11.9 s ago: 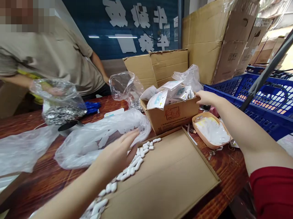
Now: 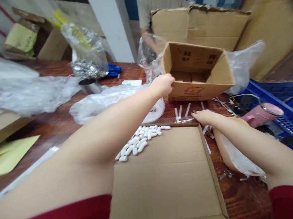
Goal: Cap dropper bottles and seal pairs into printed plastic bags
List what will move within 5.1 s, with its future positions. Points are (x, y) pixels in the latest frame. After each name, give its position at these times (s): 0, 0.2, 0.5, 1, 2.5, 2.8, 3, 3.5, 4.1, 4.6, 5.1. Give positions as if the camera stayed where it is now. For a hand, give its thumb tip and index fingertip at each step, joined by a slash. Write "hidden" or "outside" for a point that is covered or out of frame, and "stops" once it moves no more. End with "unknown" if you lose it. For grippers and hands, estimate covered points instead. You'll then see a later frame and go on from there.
small cardboard box with red logo: (197, 72) (199, 73) (174, 102) (175, 88) stops
shallow cardboard tray: (165, 173) (165, 173) (165, 173) (164, 181) (136, 178) stops
pile of white bottle caps: (140, 139) (140, 139) (140, 139) (140, 139) (93, 172) (113, 164) (110, 165) (107, 167) (103, 170) (111, 172) (93, 188)
left hand: (173, 86)/(173, 86) (172, 86)/(172, 87) (164, 98)/(156, 102) (82, 177)/(100, 163) unknown

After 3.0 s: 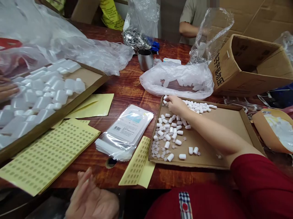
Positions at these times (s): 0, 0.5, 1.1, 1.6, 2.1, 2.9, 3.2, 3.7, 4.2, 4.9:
pile of white bottle caps: (175, 123) (173, 125) (173, 125) (177, 128) (177, 133) (177, 136) (179, 135) (176, 135) (176, 135) (175, 133)
left hand: outside/(85, 184) (71, 214)/(94, 173) (76, 209)/(101, 174) (78, 208)/(104, 175) (75, 216)/(102, 175) (156, 206)/(163, 199) (188, 191)/(194, 177) (189, 183)/(194, 171) (188, 183)/(193, 174) (186, 181)/(192, 174)
right hand: (171, 101)/(166, 100) (169, 101)/(163, 100) (179, 107)/(176, 102) (193, 105)/(193, 98) (184, 109)/(180, 102) (193, 129)/(190, 120) (216, 107)/(212, 105) (184, 112)/(182, 109) (169, 101)/(167, 100) (162, 103)/(160, 104)

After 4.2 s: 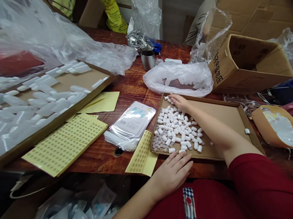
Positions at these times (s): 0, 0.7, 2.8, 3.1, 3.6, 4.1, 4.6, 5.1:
shallow cardboard tray: (204, 128) (204, 128) (185, 126) (188, 127) (208, 124) stops
pile of white bottle caps: (176, 128) (176, 127) (202, 135) stops
right hand: (170, 98)/(168, 98) (163, 100)/(161, 101) (250, 150)/(248, 142) (257, 148)/(253, 140) (242, 148)/(237, 142) outside outside (237, 197)/(236, 192)

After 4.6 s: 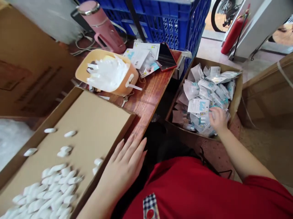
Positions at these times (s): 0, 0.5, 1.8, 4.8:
large cardboard box of sealed bags: (207, 99) (210, 94) (238, 96) (198, 94)
left hand: (143, 151)/(147, 136) (145, 130)/(149, 114) (148, 131)/(154, 116) unknown
right hand: (208, 114)/(207, 111) (182, 129)/(180, 125) (253, 133)/(251, 135) unknown

